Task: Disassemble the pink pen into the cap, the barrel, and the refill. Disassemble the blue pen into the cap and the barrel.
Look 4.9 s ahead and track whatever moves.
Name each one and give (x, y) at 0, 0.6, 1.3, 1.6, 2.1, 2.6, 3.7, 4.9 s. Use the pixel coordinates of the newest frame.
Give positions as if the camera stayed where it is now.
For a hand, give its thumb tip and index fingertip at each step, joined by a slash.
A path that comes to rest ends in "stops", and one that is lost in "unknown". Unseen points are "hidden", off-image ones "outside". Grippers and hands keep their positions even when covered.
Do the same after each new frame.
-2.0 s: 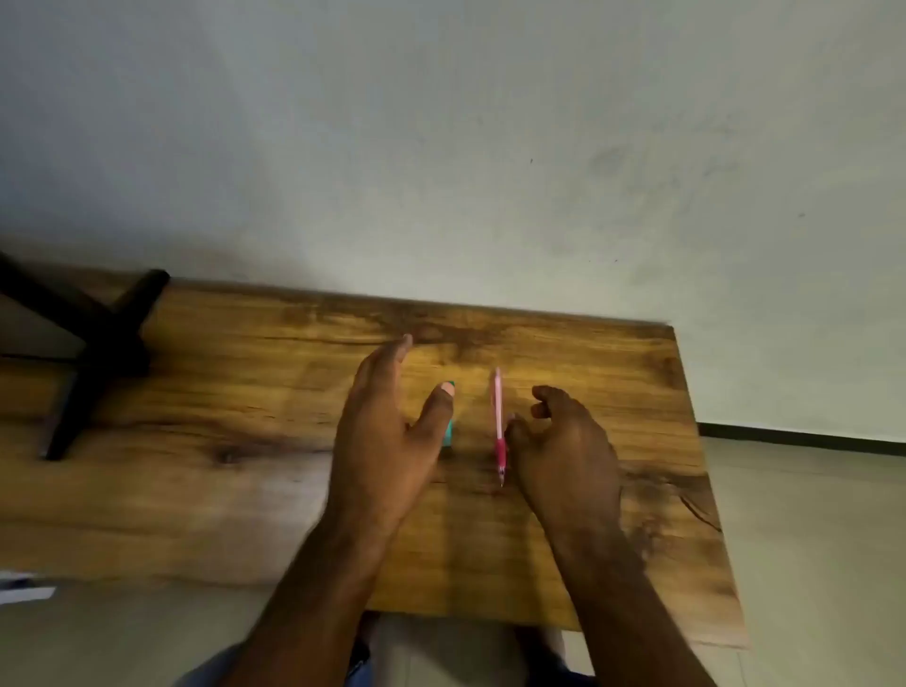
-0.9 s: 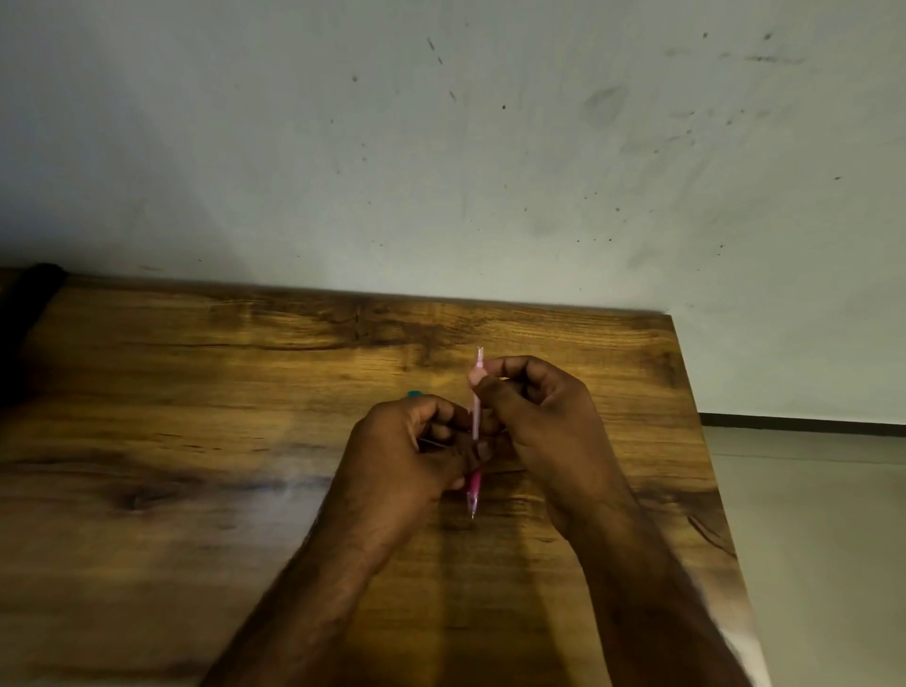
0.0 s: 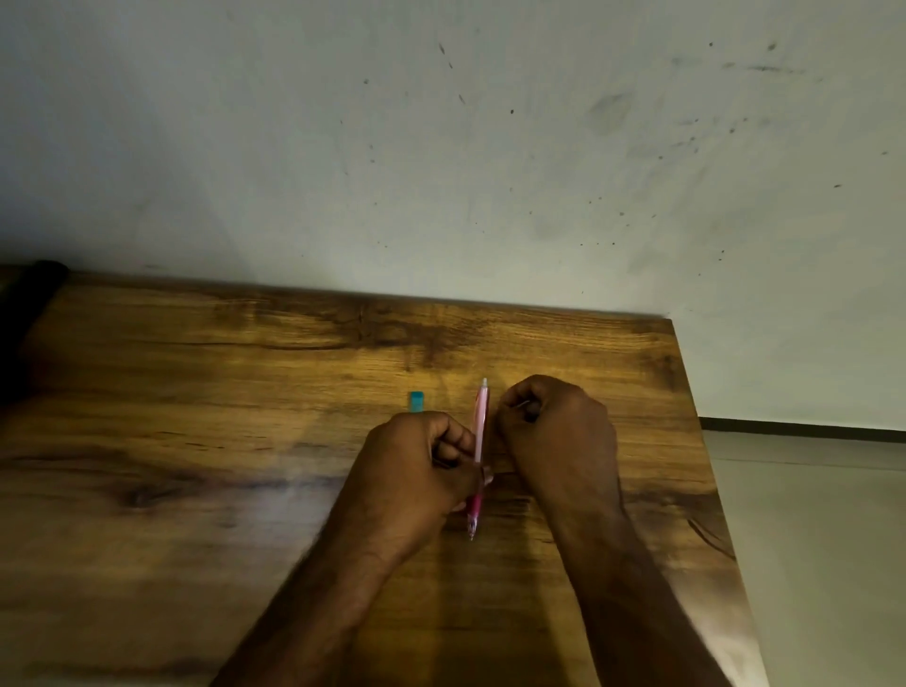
pink mechanical pencil: (478, 456) (475, 459) (487, 473) (481, 478) (483, 473) stops
small translucent pink cap: (507, 394) (505, 419) stops
tiny white eraser plug: (484, 381) (482, 383) (514, 399) (526, 406) stops
teal lead case: (416, 408) (416, 408) (416, 408) (416, 408) (416, 408) hidden (432, 430) (384, 405)
small dark teal cap: (416, 397) (416, 397) (416, 397) (416, 397) (416, 397) (416, 397) (468, 402) (404, 459)
left hand: (490, 474)/(487, 458) (485, 474)/(479, 458) (496, 492)/(489, 474) (494, 493)/(482, 476) (488, 483)/(484, 463) (471, 457)/(448, 449) (440, 443)/(433, 420) (408, 401)/(405, 374)
right hand: (504, 405)/(501, 401) (518, 372)/(523, 385) (524, 369)/(525, 391) (526, 393)/(533, 407) (482, 449)/(499, 482) (475, 448)/(503, 468) (468, 398)/(476, 394) (423, 426)/(411, 420)

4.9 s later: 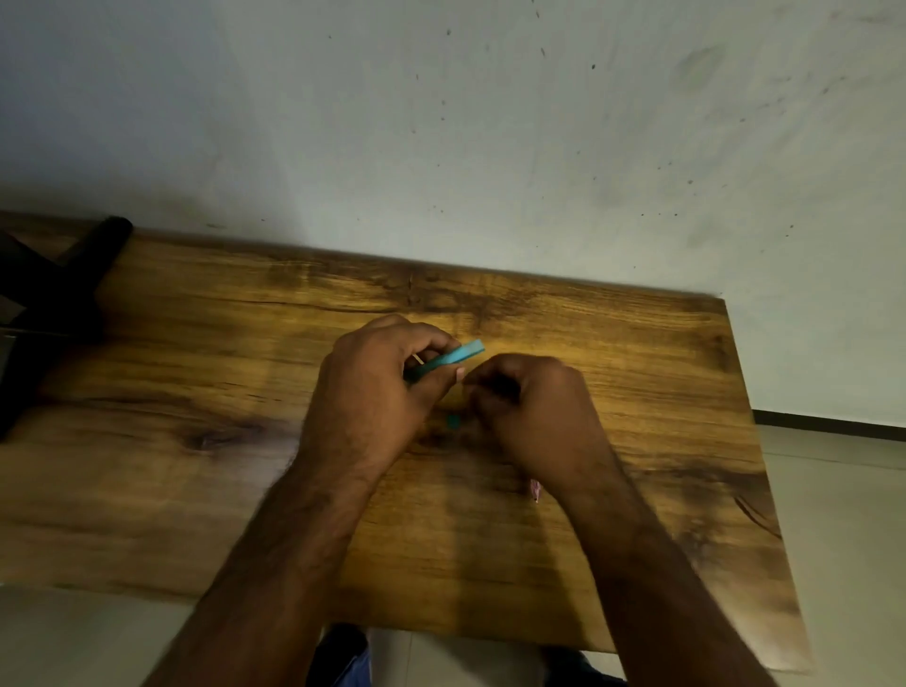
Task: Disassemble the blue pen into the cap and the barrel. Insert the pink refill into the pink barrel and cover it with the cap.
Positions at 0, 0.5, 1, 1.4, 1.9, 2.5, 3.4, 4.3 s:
pink mechanical pencil: (535, 487) (535, 487) (535, 487) (535, 487) (535, 487) (535, 487) (569, 436) (588, 359)
teal lead case: (450, 358) (462, 354) (456, 340) (454, 377) (480, 381) (524, 387) stops
thin pencil lead: hidden hidden (500, 355) (533, 349) (524, 366) (533, 339) (608, 342) (595, 320)
left hand: (464, 362)/(461, 335) (470, 365)/(471, 312) (459, 350)/(456, 323) (464, 382)/(459, 359) (500, 376)/(490, 338) (509, 355)/(508, 347) (566, 431)/(528, 441) (541, 376)/(527, 367)
right hand: (475, 388)/(462, 382) (492, 376)/(479, 357) (507, 364)/(505, 343) (554, 354)/(570, 325) (548, 362)/(568, 325) (562, 346)/(560, 333) (635, 340)/(621, 346) (620, 315)/(601, 326)

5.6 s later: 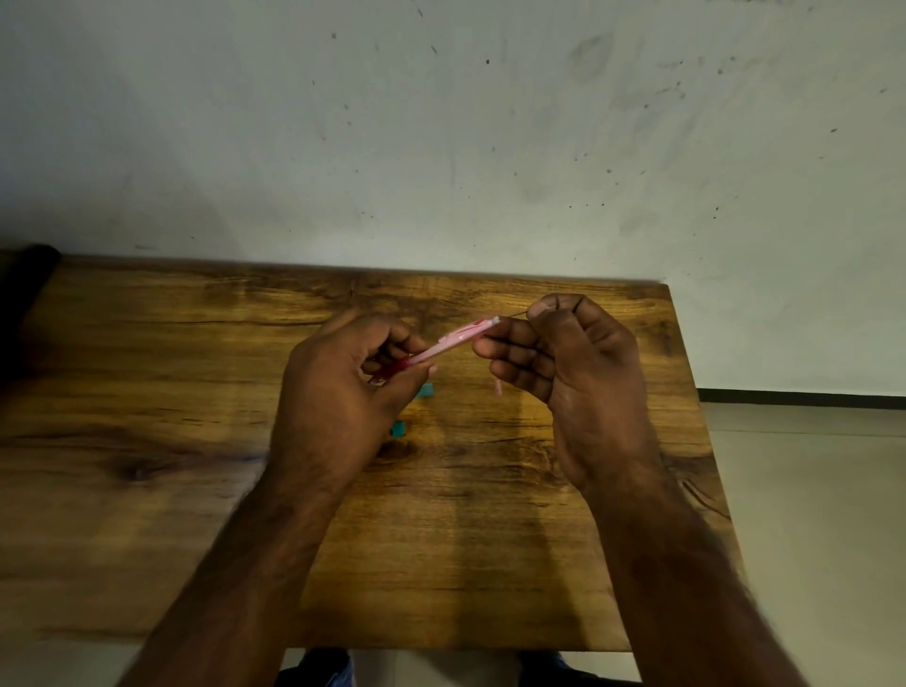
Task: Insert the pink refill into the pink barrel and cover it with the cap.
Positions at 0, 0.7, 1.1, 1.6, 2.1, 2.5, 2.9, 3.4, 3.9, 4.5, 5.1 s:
right hand: (541, 301)/(528, 311) (521, 315)/(496, 323) (562, 292)/(508, 322) (539, 295)/(496, 325) (557, 296)/(519, 322) (532, 364)/(517, 348) (530, 371)/(520, 362) (516, 342)/(516, 325) (515, 347)/(516, 327) (508, 359)/(509, 339) (501, 384)/(488, 360)

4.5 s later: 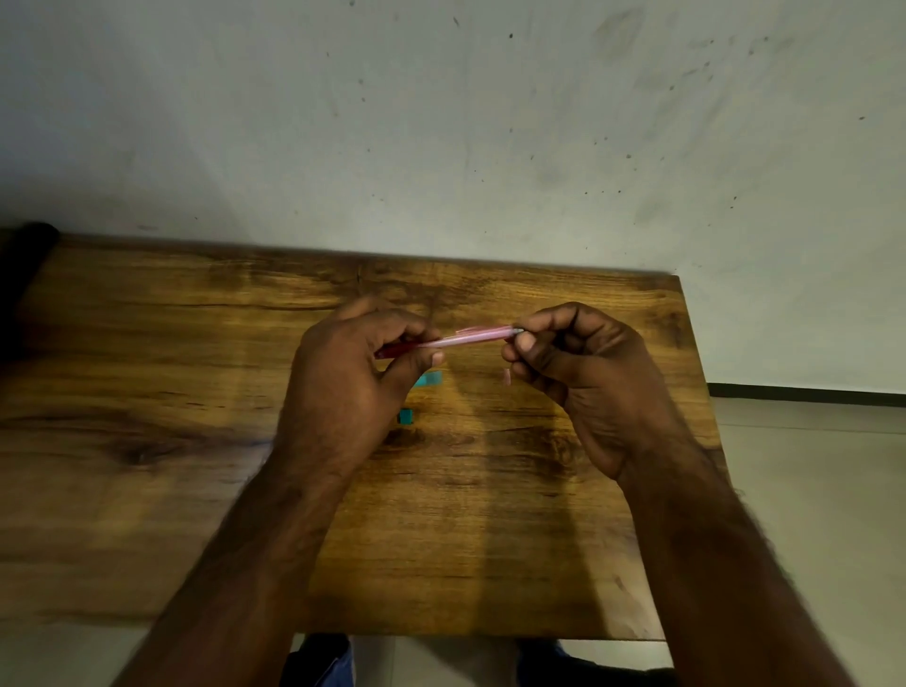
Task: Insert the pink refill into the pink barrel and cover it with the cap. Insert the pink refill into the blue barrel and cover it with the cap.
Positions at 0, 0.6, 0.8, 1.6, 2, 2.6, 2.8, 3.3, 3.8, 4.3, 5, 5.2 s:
pink mechanical pencil: (446, 341) (445, 337) (443, 337) (445, 338) (445, 339) (464, 340) (479, 346) (496, 381) (493, 400) stops
small translucent pink cap: (507, 375) hidden hidden (518, 322) (513, 325) (519, 300) (517, 298) (500, 309) (486, 333) (482, 334) hidden hidden
teal lead case: (426, 380) (426, 380) (426, 380) (426, 380) (426, 380) (426, 380) (426, 380) (426, 380) (426, 380) (426, 380) (406, 381) (411, 383)
left hand: (437, 351)/(436, 328) (435, 349)/(434, 324) (434, 350)/(433, 324) (435, 349)/(434, 324) (434, 348)/(435, 325) (456, 361)/(453, 344) (478, 372)/(470, 356) (475, 368)/(451, 347) (410, 346)/(409, 337) (389, 337)/(393, 330) (429, 379)/(418, 349) (430, 382)/(425, 363)
right hand: (521, 347)/(523, 327) (511, 373)/(497, 348) (535, 341)/(520, 325) (524, 333)/(521, 310) (521, 335)/(517, 308) (486, 339)/(509, 308) (486, 340)/(504, 332) (500, 359)/(493, 352) (498, 374)/(491, 358) (399, 408)/(400, 388) (479, 351)/(485, 338) (483, 344)/(483, 330)

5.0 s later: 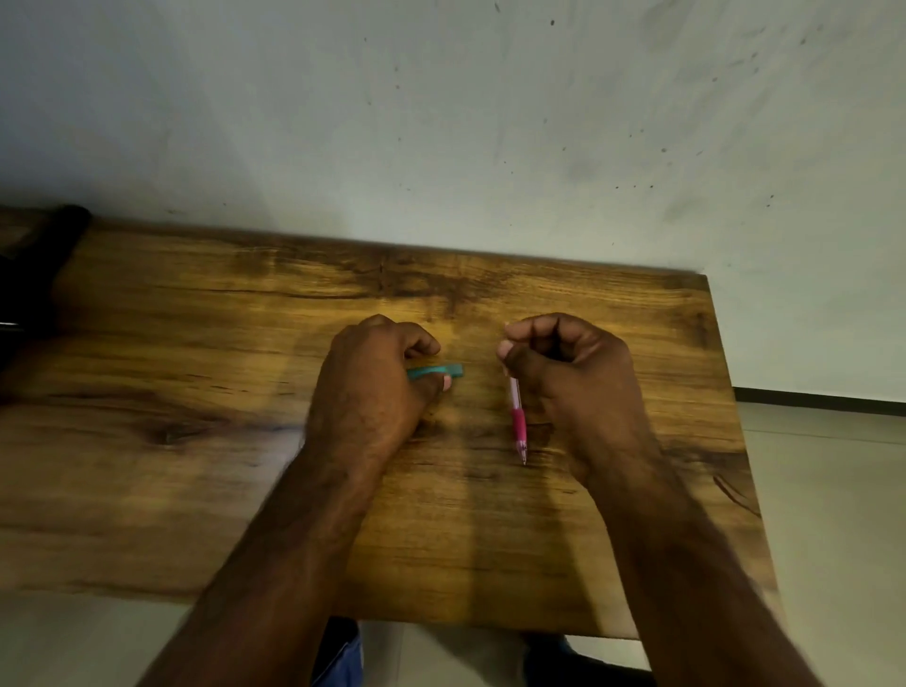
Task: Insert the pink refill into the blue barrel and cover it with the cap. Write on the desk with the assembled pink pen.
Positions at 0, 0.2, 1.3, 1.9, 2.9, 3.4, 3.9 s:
pink mechanical pencil: (515, 397) (515, 397) (515, 397) (515, 397) (511, 393) (554, 330) (605, 334)
small translucent pink cap: hidden hidden hidden hidden (503, 331) (620, 290) (688, 310)
teal lead case: (430, 371) (437, 373) (464, 352) (463, 357) (445, 374) (446, 367) hidden
small dark teal cap: hidden hidden (506, 340) (502, 346) (445, 355) (443, 355) hidden
left hand: (450, 371)/(439, 341) (450, 374)/(446, 355) (479, 357)/(473, 336) (481, 360)/(477, 341) (460, 366)/(437, 361) (468, 362)/(438, 352) (481, 335)/(473, 328)
right hand: (502, 344)/(509, 331) (506, 338)/(507, 323) (513, 343)/(507, 324) (505, 352)/(503, 335) (493, 380)/(515, 336) (562, 323)/(548, 313) (700, 292)/(638, 332)

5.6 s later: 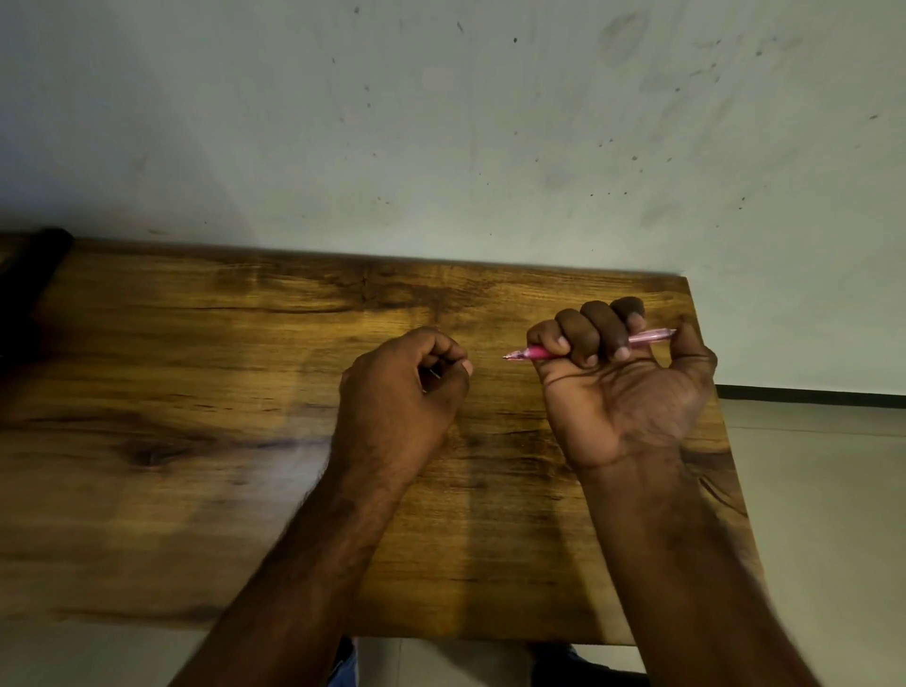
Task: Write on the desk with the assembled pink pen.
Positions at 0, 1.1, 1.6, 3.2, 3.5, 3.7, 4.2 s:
left hand: (467, 364)/(465, 361) (472, 364)/(467, 359) (476, 365)/(468, 359) (477, 355)/(466, 353) (483, 356)/(465, 352) stops
right hand: (687, 314)/(640, 326) (682, 322)/(630, 328) (680, 324)/(630, 330) (677, 319)/(625, 326) (679, 315)/(624, 328) (673, 326)/(630, 335) (669, 323)/(626, 333)

